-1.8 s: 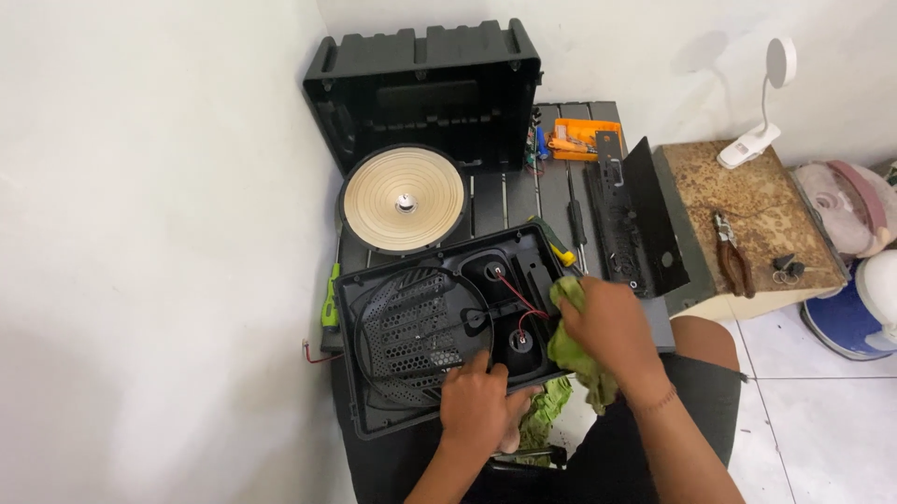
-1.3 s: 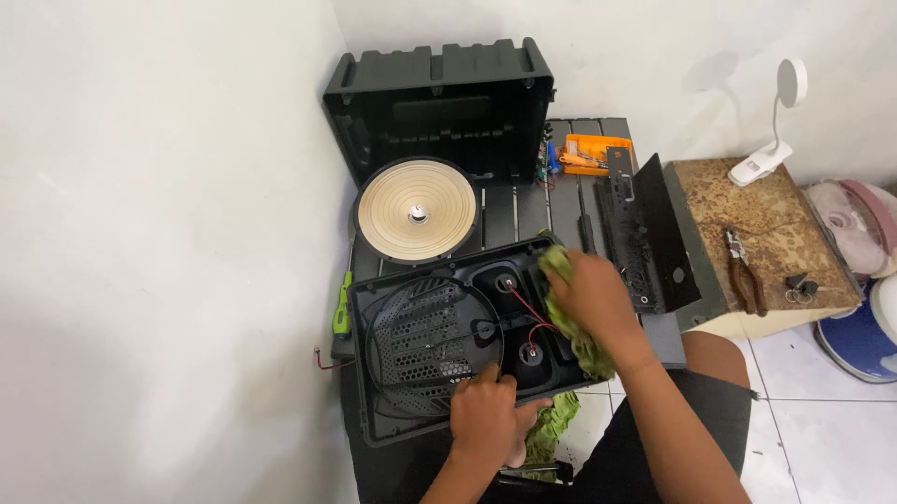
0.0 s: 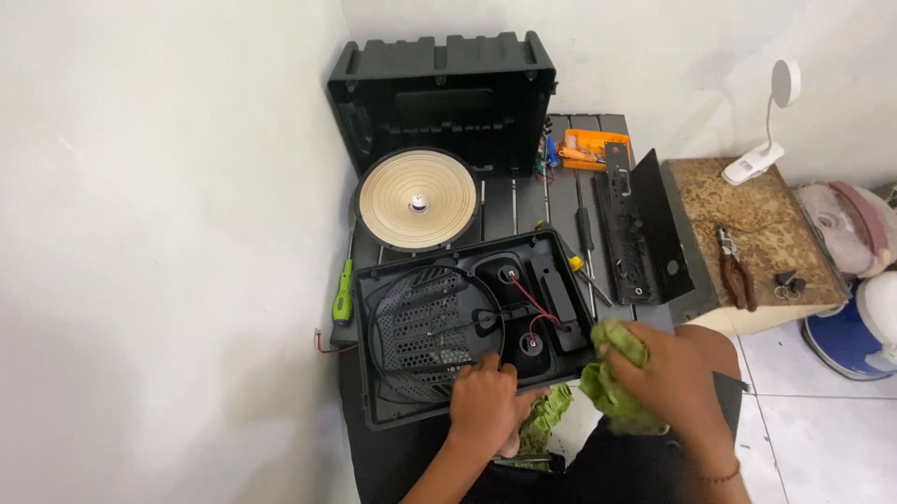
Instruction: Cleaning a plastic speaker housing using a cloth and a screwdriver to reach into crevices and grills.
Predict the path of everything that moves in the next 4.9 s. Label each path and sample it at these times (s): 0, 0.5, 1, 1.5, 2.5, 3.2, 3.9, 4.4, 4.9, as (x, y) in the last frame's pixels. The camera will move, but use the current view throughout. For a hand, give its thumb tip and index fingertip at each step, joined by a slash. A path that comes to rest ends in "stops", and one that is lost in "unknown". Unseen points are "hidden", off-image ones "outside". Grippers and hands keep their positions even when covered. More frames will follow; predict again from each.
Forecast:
green cloth: (614, 378) (598, 375) (583, 347) (620, 374) (539, 386) (585, 357) (618, 368) (605, 368) (590, 321)
left hand: (545, 391)/(502, 384) (544, 392)/(503, 387) (545, 395)/(500, 387) (546, 398)/(501, 391) (511, 387)/(500, 385) (544, 389)/(499, 385) (542, 402)/(499, 391) stops
right hand: (611, 350)/(611, 334) (597, 372)/(600, 343) (572, 311)/(577, 282) (608, 347)/(596, 338) (537, 399)/(525, 366) (585, 319)/(602, 306) (623, 348)/(627, 326) (605, 347)/(608, 317) (574, 278)/(585, 251)

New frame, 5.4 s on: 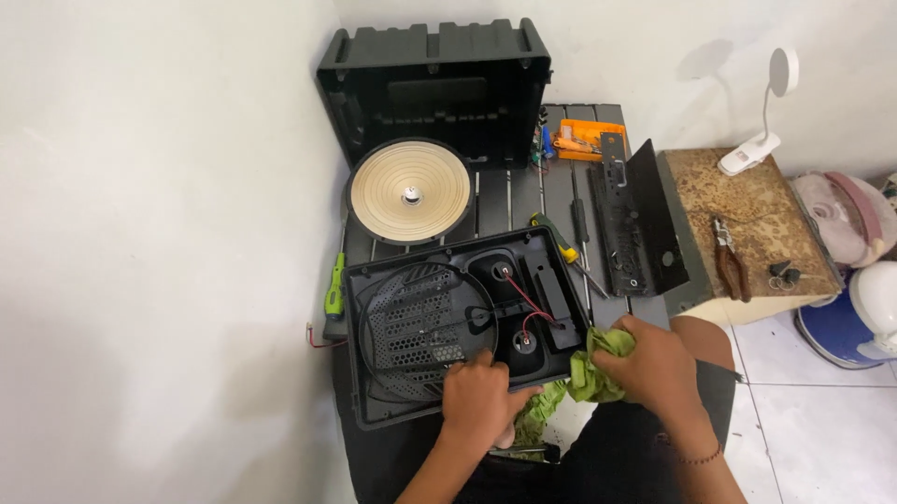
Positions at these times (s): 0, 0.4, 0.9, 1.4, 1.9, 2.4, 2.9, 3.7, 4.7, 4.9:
black speaker front housing with grill: (465, 326) (460, 329) (467, 327) (474, 333) (474, 293) (457, 347) (474, 356) (468, 355) (477, 368) (469, 373)
green cloth: (597, 364) (579, 311) (607, 397) (628, 409) (610, 410) (643, 421) (511, 369) (517, 392) (522, 335) (528, 367)
left hand: (538, 391)/(494, 384) (535, 391)/(491, 385) (538, 395)/(494, 386) (497, 401)/(493, 400) (445, 453)/(420, 398) (399, 400)/(400, 354) (455, 399)/(461, 396) (421, 383)/(430, 361) (449, 419)/(449, 378) (447, 411)/(446, 379)
right hand: (602, 357)/(617, 343) (558, 263)/(576, 245) (619, 393)/(625, 378) (648, 381)/(645, 376) (620, 386)/(616, 377) (661, 387)/(657, 359) (473, 446)/(444, 403) (479, 450)/(460, 438) (515, 344)/(517, 308) (505, 361)/(512, 338)

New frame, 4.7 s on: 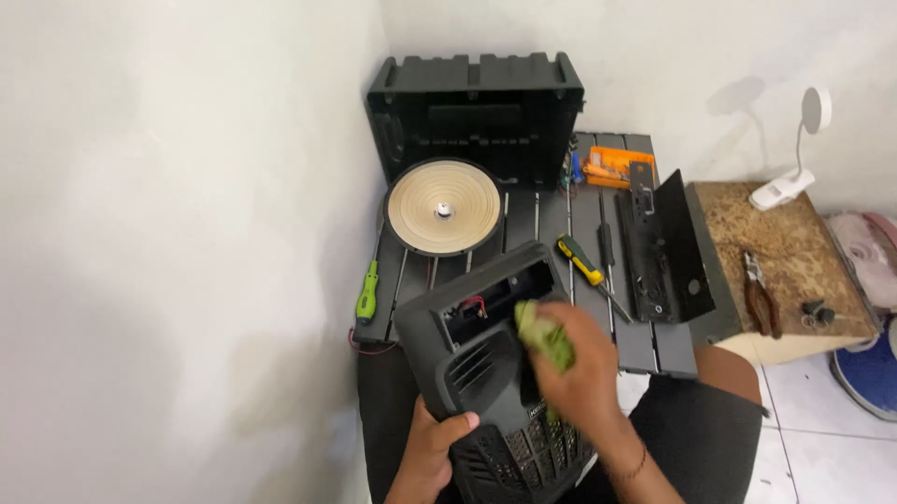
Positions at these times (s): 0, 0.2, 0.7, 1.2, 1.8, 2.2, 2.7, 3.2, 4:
green cloth: (544, 340) (548, 370) (558, 338) (564, 338) (519, 374) (519, 369) (521, 411) (512, 386) (527, 253)
yellow and dark green screwdriver: (591, 274) (591, 274) (591, 274) (591, 274) (591, 274) (591, 274) (591, 274) (591, 274) (577, 258)
left hand: (469, 422)/(470, 383) (467, 414)/(467, 384) (481, 434)/(476, 421) (482, 430)/(479, 411) (487, 412)/(481, 395) (497, 416)/(488, 395) (489, 424)/(494, 399) (471, 405)/(480, 386) (452, 393)/(463, 381)
right hand: (537, 348)/(540, 313) (528, 363)/(534, 341) (539, 335)/(542, 308) (542, 331)/(546, 315) (506, 394)/(493, 361) (513, 391)/(504, 355) (524, 434)/(500, 418) (516, 413)/(489, 396) (579, 279)/(595, 275)

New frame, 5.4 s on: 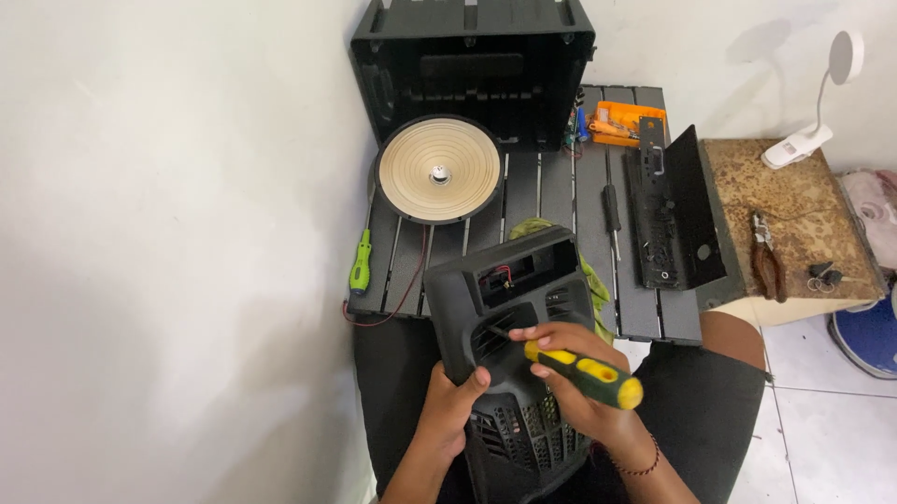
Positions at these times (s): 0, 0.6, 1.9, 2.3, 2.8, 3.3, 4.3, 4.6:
yellow and dark green screwdriver: (568, 363) (613, 357) (598, 360) (629, 340) (609, 256) (600, 242) stops
black-handled screwdriver: (611, 209) (611, 209) (611, 209) (611, 209) (611, 209) (611, 209) (663, 258) (703, 314)
left hand: (486, 372)/(491, 361) (493, 384)/(493, 367) (490, 390)/(491, 365) (487, 388)/(494, 365) (455, 389)/(462, 363) (448, 351)/(467, 341) (444, 365)/(451, 348) (447, 396)/(456, 378)
right hand: (531, 374)/(537, 344) (576, 369)/(584, 344) (562, 369)/(573, 343) (606, 352)/(611, 321) (609, 284)/(617, 277) (593, 248)/(606, 251) (662, 287)/(647, 276) (704, 346)/(683, 344)

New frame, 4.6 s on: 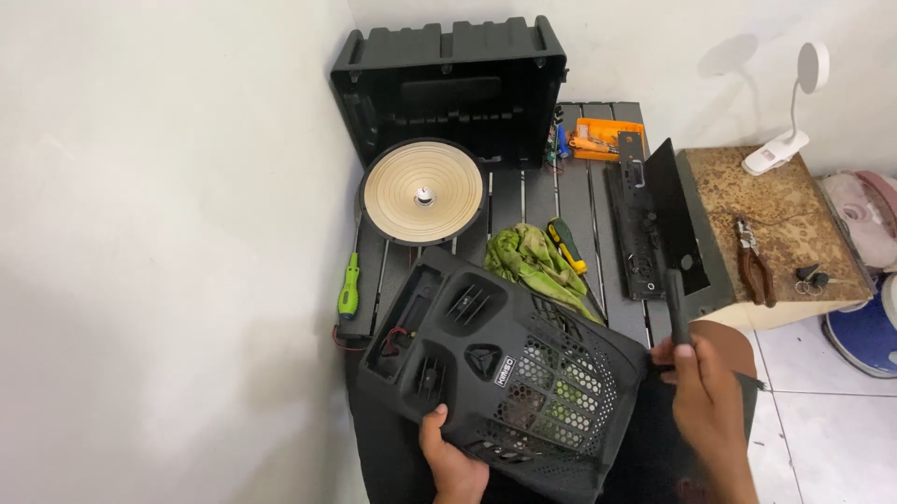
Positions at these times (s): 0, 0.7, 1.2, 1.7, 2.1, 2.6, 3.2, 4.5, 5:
black speaker front housing with grill: (505, 371) (505, 308) (502, 299) stops
black-handled screwdriver: (678, 319) (607, 258) (560, 327) (511, 373) (485, 350) (506, 365) (510, 367) (525, 377) (530, 377)
left hand: (437, 414)/(446, 395) (469, 362)/(506, 369) (466, 362)/(508, 374) (507, 382)/(513, 346) (465, 339)/(472, 330) (477, 361)/(485, 348) (491, 374)/(495, 358) (515, 392)/(506, 375) (525, 391)/(517, 377)
right hand: (684, 351)/(664, 350) (616, 282)/(603, 280) (577, 353)/(556, 353) (538, 396)/(533, 416) (536, 395)/(518, 414) (558, 371)/(559, 358) (552, 372)/(554, 358) (546, 379)/(542, 381) (551, 376)/(537, 362)

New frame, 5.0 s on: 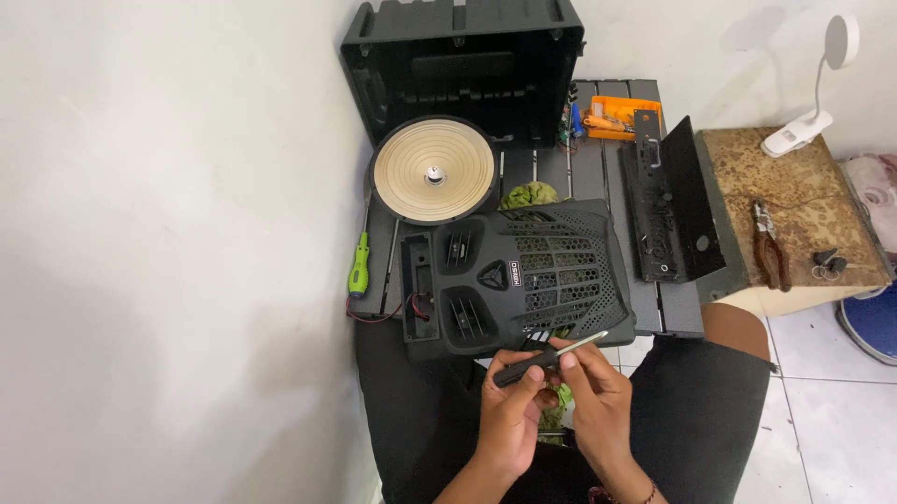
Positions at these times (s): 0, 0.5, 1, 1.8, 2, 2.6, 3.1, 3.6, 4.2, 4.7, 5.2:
black-handled screwdriver: (544, 360) (548, 340) (538, 327) (521, 343) (508, 346) (485, 345) (491, 349) (501, 378) (523, 337) (598, 348) (598, 348)
left hand: (536, 374)/(528, 361) (459, 374)/(466, 363) (405, 349)/(421, 343) (434, 373)/(430, 344) (434, 374)/(428, 344) (446, 372)/(437, 346) (447, 376)/(436, 349) (450, 380)/(437, 351) (450, 380)/(437, 349) (443, 365)/(431, 333) (511, 391)/(504, 367)
right hand: (563, 360)/(549, 346) (540, 356)/(535, 314) (549, 344)/(538, 317) (516, 348)/(529, 327) (501, 357)/(511, 337) (473, 362)/(478, 337) (478, 368)/(483, 342) (492, 393)/(495, 369) (516, 352)/(516, 332) (599, 350)/(594, 336) (617, 341)/(604, 333)

